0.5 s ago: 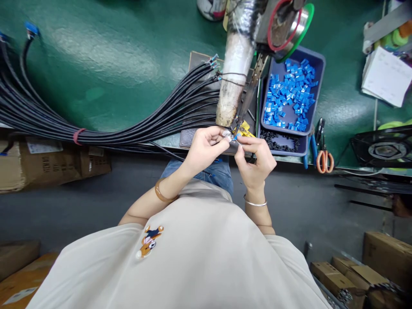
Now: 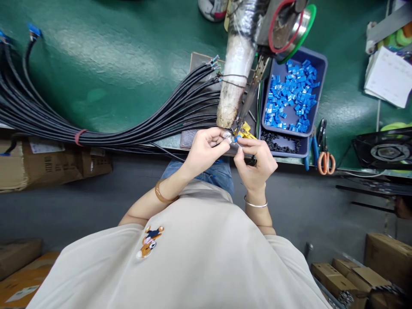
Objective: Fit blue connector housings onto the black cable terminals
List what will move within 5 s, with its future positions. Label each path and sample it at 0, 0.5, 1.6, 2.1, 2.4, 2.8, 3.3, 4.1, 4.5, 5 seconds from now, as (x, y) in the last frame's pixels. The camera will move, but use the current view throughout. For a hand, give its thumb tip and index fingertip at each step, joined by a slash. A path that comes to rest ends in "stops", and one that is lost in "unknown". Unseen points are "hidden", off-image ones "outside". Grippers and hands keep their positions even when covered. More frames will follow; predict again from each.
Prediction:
black cable with stripped end: (228, 136) (228, 136) (228, 137) (229, 137) (229, 137) (229, 137) (228, 136) (229, 136) (231, 147) (218, 170)
blue connector housing: (236, 139) (237, 139) (237, 141) (237, 140) (237, 140) (237, 140) (238, 139) (238, 139) (244, 150) (228, 173)
left hand: (231, 143)/(229, 144) (230, 143)/(230, 144) (230, 145)/(229, 146) (230, 145)/(229, 145) (230, 145)/(228, 146) (231, 146)/(228, 145) (232, 145)/(228, 146) (232, 144)/(227, 146) (232, 151)/(231, 154) (226, 163)/(220, 172)
right hand: (239, 149)/(240, 154) (239, 148)/(237, 152) (238, 148)/(237, 152) (238, 147)/(237, 151) (238, 147)/(237, 151) (239, 147)/(237, 151) (239, 146)/(238, 150) (238, 147)/(237, 151) (252, 150)/(255, 152) (284, 160)/(275, 159)

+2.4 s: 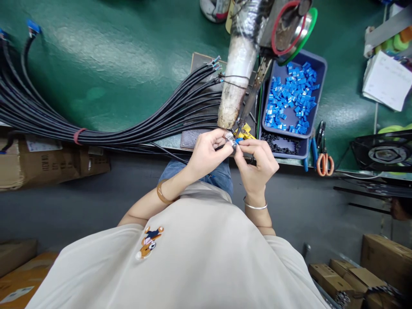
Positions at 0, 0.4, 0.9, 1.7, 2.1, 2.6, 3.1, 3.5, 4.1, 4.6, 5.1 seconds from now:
black cable with stripped end: (229, 137) (229, 137) (229, 136) (230, 137) (232, 147) (219, 171) (231, 164) (218, 153) (223, 151) (224, 153) (226, 147)
blue connector housing: (238, 141) (238, 141) (238, 140) (239, 140) (244, 151) (228, 174) (250, 170) (230, 148) (235, 146) (235, 152) (236, 147)
thin silver solder wire: hidden hidden hidden hidden hidden (258, 133) (256, 123) (257, 119) hidden hidden hidden
left hand: (230, 145)/(228, 146) (231, 146)/(229, 146) (233, 146)/(228, 146) (232, 145)/(228, 146) (232, 152)/(232, 155) (227, 164)/(220, 173) (236, 169)/(234, 168) (223, 160)/(221, 156) (226, 156)/(227, 154) (230, 157)/(225, 163) (229, 150)/(224, 156)
right hand: (238, 148)/(238, 152) (239, 148)/(238, 152) (239, 147)/(238, 151) (239, 147)/(238, 151) (253, 151)/(255, 153) (285, 161)/(275, 160) (257, 161)/(254, 153) (250, 152)/(246, 151) (234, 154)/(232, 154) (242, 157)/(241, 156) (239, 154)/(240, 155)

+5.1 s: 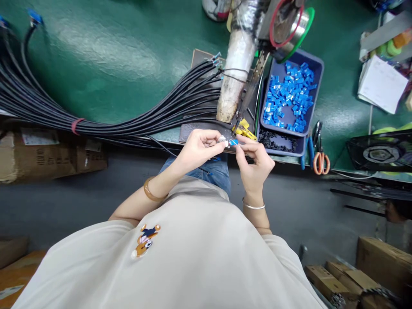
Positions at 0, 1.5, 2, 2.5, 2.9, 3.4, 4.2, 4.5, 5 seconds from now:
black cable with stripped end: (224, 142) (227, 134) stops
blue connector housing: (234, 142) (235, 134) (235, 135) (236, 136) (235, 135) (236, 131) (236, 133) (236, 131) (235, 135)
left hand: (227, 144)/(222, 151) (229, 137)/(229, 141) (229, 137)/(230, 141) (232, 141)/(230, 143) (231, 140)/(230, 146) (231, 137)/(231, 141) (233, 136)/(232, 142) (232, 135)/(233, 140) (234, 137)/(230, 146)

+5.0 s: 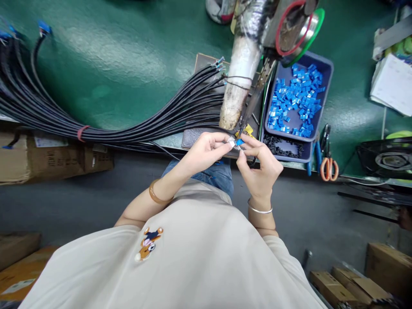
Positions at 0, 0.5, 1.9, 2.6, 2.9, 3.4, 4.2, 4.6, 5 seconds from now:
black cable with stripped end: (231, 141) (232, 142) (227, 181) stops
black cable with stripped end: hidden hidden (222, 131) (224, 137) (232, 162) (222, 152) (237, 168) (221, 166) (226, 154)
blue connector housing: (239, 142) (240, 142) (241, 190) stops
thin silver solder wire: hidden hidden (303, 126) (287, 105) (281, 108) (254, 123) (290, 106) (277, 104) (267, 128)
small black plastic clip: hidden hidden hidden hidden hidden hidden hidden (278, 146) (280, 156)
yellow plastic tool: (248, 130) (248, 130) (248, 130) (248, 130) (248, 130) (244, 140) (244, 135) stops
left hand: (237, 145)/(233, 152) (237, 145)/(233, 153) (220, 164)/(220, 163) (222, 138)/(221, 141) (229, 160)/(229, 162) (230, 158)/(223, 157) (232, 170)/(230, 171) (222, 168)/(215, 174) (230, 158)/(221, 166)
right hand: (241, 154)/(241, 158) (241, 151)/(239, 153) (329, 172)/(310, 169) (291, 145)/(290, 143) (299, 146)/(301, 141) (244, 151)/(240, 151) (294, 149)/(292, 149) (278, 146)/(278, 146) (279, 153)/(280, 152)

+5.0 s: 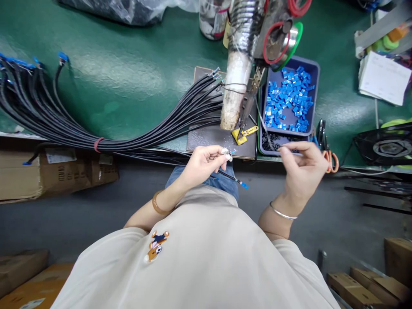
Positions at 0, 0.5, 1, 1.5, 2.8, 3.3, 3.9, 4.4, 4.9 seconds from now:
thin silver solder wire: (264, 126) hidden hidden hidden hidden hidden (246, 135) stops
small black plastic clip: (279, 150) (235, 155) (235, 154) (229, 154) (235, 154) (235, 156) (234, 150) (234, 157) (236, 152)
left hand: (233, 156)/(225, 164) (238, 158)/(229, 166) (237, 157)/(228, 163) (232, 153)/(224, 156) (235, 158)/(231, 156) (234, 161)/(230, 159) (234, 155)/(230, 153) (233, 160)/(230, 161) (238, 155)/(234, 155)
right hand: (278, 148)/(278, 147) (236, 154)/(236, 152) (236, 154)/(237, 155) (234, 158)/(229, 159) (239, 154)/(237, 154) (239, 156)/(237, 157) (244, 152)/(242, 152) (243, 158)/(237, 155) (245, 152)/(246, 151)

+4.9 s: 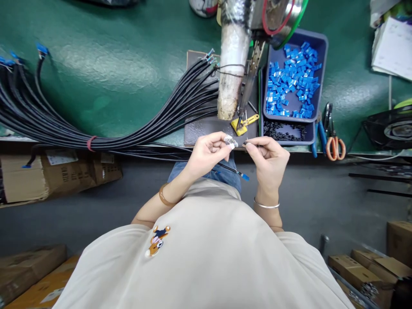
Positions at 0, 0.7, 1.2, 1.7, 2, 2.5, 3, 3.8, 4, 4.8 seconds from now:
black cable with stripped end: (230, 142) (231, 144) (230, 143) (229, 145) (240, 164) (221, 135) (225, 138) (232, 137) (231, 137) (230, 132)
blue connector housing: hidden hidden hidden hidden hidden hidden (290, 101) (242, 141) (239, 143) (237, 133)
thin silver solder wire: (247, 123) (246, 120) (246, 121) (246, 122) (264, 129) (277, 79) (270, 85) (248, 123) (245, 123) (240, 138)
small black plastic clip: (236, 144) (236, 144) (234, 145) (233, 146) (244, 164) (227, 138) (231, 140) hidden hidden hidden
left hand: (238, 147)/(233, 147) (236, 148)/(233, 150) (235, 153)/(232, 147) (235, 154)/(231, 149) (233, 168)/(242, 167) (225, 143)/(225, 138) (234, 142)/(227, 143) (239, 143)/(234, 145) (239, 141)/(232, 143) (237, 137)/(233, 140)
right hand: (246, 143)/(246, 142) (240, 143)/(240, 146) (236, 149)/(238, 154) (235, 153)/(237, 152) (291, 155)/(299, 141) (292, 105)/(294, 106) (293, 99)/(297, 101) (245, 148)/(244, 147) (241, 151)/(239, 150) (243, 144)/(240, 148)

